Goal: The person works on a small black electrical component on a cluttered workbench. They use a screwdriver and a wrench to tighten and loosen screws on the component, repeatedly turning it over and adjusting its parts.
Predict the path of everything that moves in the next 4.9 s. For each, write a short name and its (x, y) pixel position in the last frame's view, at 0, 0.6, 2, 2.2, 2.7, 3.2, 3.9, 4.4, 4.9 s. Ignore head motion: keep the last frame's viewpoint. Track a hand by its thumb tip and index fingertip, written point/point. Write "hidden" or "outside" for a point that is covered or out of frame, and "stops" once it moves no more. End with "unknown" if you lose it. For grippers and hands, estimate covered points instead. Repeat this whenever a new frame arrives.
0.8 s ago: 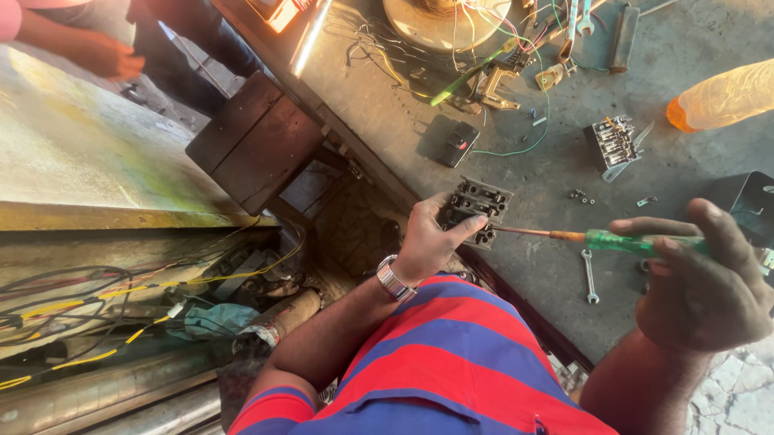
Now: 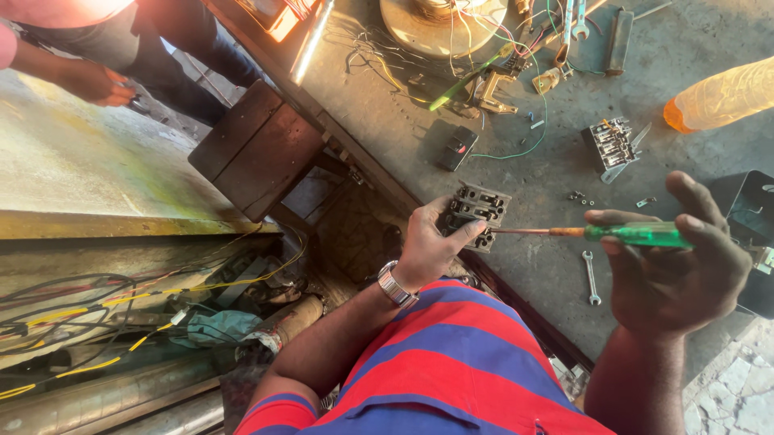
black electrical terminal block: (476, 217) (474, 221) (463, 214) (431, 202) (359, 201) (370, 175) (373, 165) (397, 189) (431, 216)
green-handled screwdriver: (595, 233) (607, 228) (545, 234) (582, 221) hidden hidden hidden hidden hidden
switch block with metal contacts: (611, 145) (611, 145) (611, 145) (611, 145) (611, 145) (611, 145) (611, 145) (611, 145) (686, 173)
small black box with red button: (457, 147) (457, 147) (457, 147) (457, 147) (457, 147) (459, 150) (454, 164) (446, 141) (446, 141)
left hand: (481, 225)/(481, 210) (478, 228)/(479, 213) (467, 214)/(469, 210) (434, 201)/(436, 197) (360, 198)/(363, 193) (372, 173)/(376, 171) (381, 178)/(382, 167) (404, 203)/(406, 190) (435, 229)/(437, 216)
right hand: (611, 235)/(689, 212) (627, 234)/(710, 212) (600, 237)/(597, 227) (644, 202)/(634, 178) (447, 165)/(470, 122) (450, 174)/(477, 134) (436, 182)/(472, 147) (574, 169)/(654, 141) (653, 194)/(747, 174)

